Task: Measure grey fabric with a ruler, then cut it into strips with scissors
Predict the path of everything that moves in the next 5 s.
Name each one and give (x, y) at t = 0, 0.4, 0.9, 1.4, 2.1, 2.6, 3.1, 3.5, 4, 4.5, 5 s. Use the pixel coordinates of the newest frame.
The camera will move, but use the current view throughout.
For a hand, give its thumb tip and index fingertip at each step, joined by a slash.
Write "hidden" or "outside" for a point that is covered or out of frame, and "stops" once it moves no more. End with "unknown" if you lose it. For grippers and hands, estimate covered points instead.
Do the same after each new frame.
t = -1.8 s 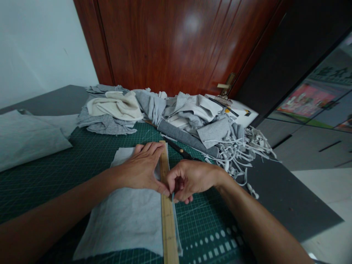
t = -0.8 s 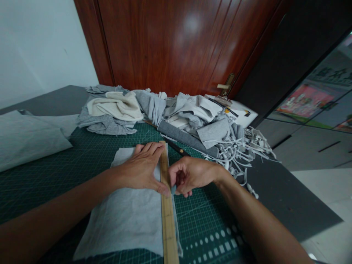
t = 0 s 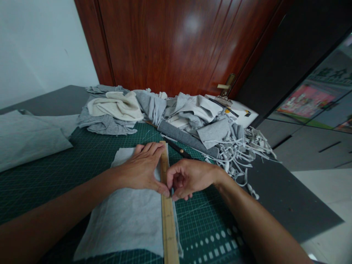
left hand: (168, 198)/(168, 148) (169, 197)/(167, 149) (170, 197)/(166, 149) (169, 198)/(167, 149) (171, 198)/(167, 156) (170, 197)/(167, 154) (170, 197)/(167, 156) (170, 197)/(169, 151) (170, 196)/(168, 148) stops
right hand: (172, 213)/(171, 193) (170, 200)/(170, 188) (169, 194)/(170, 184) (166, 182)/(170, 174) (167, 167)/(169, 161) (166, 156)/(167, 151) (166, 162)/(168, 157) (166, 152)/(166, 146) (161, 139)/(162, 135) (161, 144)/(162, 141) (159, 143)/(161, 140)

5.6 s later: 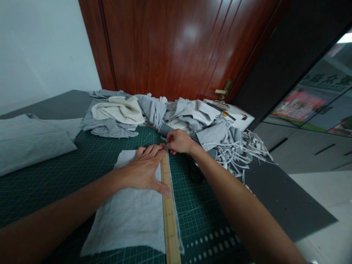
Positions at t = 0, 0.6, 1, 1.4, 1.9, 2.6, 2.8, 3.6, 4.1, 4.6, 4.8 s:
wooden ruler: (168, 205) (169, 206) (171, 210) (175, 208) (205, 183) (199, 175) (190, 176) (182, 161) stops
folded grey fabric piece: (137, 199) (137, 199) (137, 198) (139, 197) (140, 196) (111, 203) (112, 199) (116, 196) stops
left hand: (171, 196)/(167, 153) (170, 196)/(169, 149) (168, 187)/(167, 151) (165, 168)/(169, 151) (163, 162)/(165, 149) (155, 172)/(161, 164) (162, 186)/(163, 163) (159, 182)/(163, 181) (153, 180)/(158, 180) stops
right hand: (170, 147)/(166, 145) (173, 158)/(177, 155) (164, 180)/(174, 181) (162, 184)/(171, 188) (183, 168)/(186, 167) (182, 160)/(181, 164) (177, 162)/(178, 166) (161, 160)/(158, 159) (155, 161)/(157, 168) (153, 163)/(158, 165) (151, 170)/(162, 171)

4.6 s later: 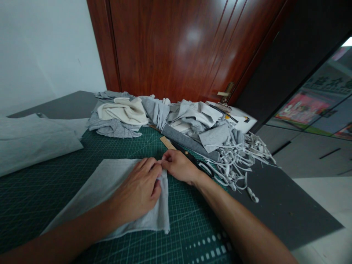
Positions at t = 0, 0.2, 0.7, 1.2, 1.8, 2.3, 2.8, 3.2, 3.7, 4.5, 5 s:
left hand: (157, 179)/(161, 180) (157, 180)/(162, 180) (158, 180)/(162, 178) (161, 180)/(170, 177) (166, 187)/(169, 168) (164, 189)/(174, 169) (169, 195)/(179, 180) (171, 200)/(178, 176) (171, 199)/(180, 174) (170, 199)/(179, 173) (175, 214)/(179, 173)
right hand: (156, 163)/(162, 165) (155, 170)/(165, 171) (165, 179)/(168, 173) (164, 178)/(176, 176) (170, 171)/(178, 173) (173, 168)/(175, 172) (174, 161)/(176, 165) (174, 164)/(178, 171) (158, 248)/(168, 210) (175, 204)/(177, 214) (181, 198)/(178, 200)

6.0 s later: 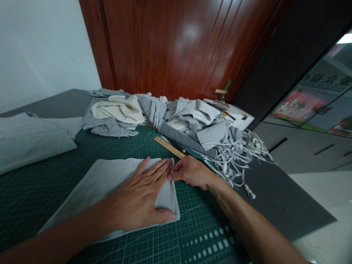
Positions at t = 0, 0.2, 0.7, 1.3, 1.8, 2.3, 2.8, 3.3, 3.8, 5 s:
wooden ruler: (186, 160) (186, 160) (186, 160) (186, 160) (186, 160) (186, 160) (190, 165) (191, 164) (168, 194) (172, 202)
left hand: (172, 217)/(173, 170) (174, 218)/(173, 171) (174, 218)/(173, 171) (174, 217)/(175, 174) (175, 217)/(176, 174) (176, 221)/(175, 173) (174, 222)/(177, 173) (173, 219)/(174, 172) (168, 215)/(174, 169) (165, 195)/(170, 169)
right hand: (167, 179)/(175, 180) (168, 188)/(179, 189) (172, 185)/(177, 189) (175, 191)/(184, 191) (174, 211)/(178, 186) (176, 216)/(179, 185) (191, 173)/(196, 166) (193, 166)/(196, 172) (168, 185)/(166, 191) (168, 193)/(159, 188)

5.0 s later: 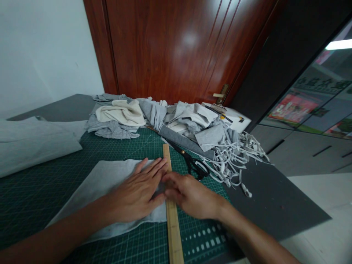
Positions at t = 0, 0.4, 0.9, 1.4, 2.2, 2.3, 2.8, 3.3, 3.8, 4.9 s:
wooden ruler: (171, 198) (170, 195) (169, 193) (161, 192) (160, 191) (161, 191) (161, 192) (160, 192) (166, 193) (166, 190)
left hand: (165, 193)/(170, 168) (168, 197)/(172, 176) (168, 198)/(172, 178) (162, 198)/(168, 175) (158, 212)/(165, 169) (159, 212)/(166, 168) (159, 213)/(165, 167) (162, 212)/(166, 166) (167, 208)/(168, 166) (171, 210)/(169, 165)
right hand: (168, 190)/(160, 186) (172, 164)/(170, 160) (171, 161)/(168, 163) (171, 159)/(170, 162) (173, 160)/(171, 161) (174, 161)/(172, 162) (171, 177)/(170, 175) (158, 221)/(166, 214) (179, 208)/(178, 212) (160, 162)/(167, 167)

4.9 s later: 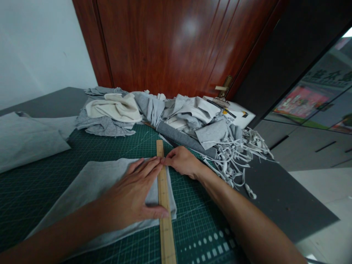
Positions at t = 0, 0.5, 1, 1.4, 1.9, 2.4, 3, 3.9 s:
right hand: (158, 162)/(165, 167) (164, 175)/(171, 176) (166, 164)/(167, 163) (167, 164)/(167, 159) (167, 165)/(169, 160) (168, 170)/(171, 173) (169, 177)/(170, 181) (171, 176)/(172, 180)

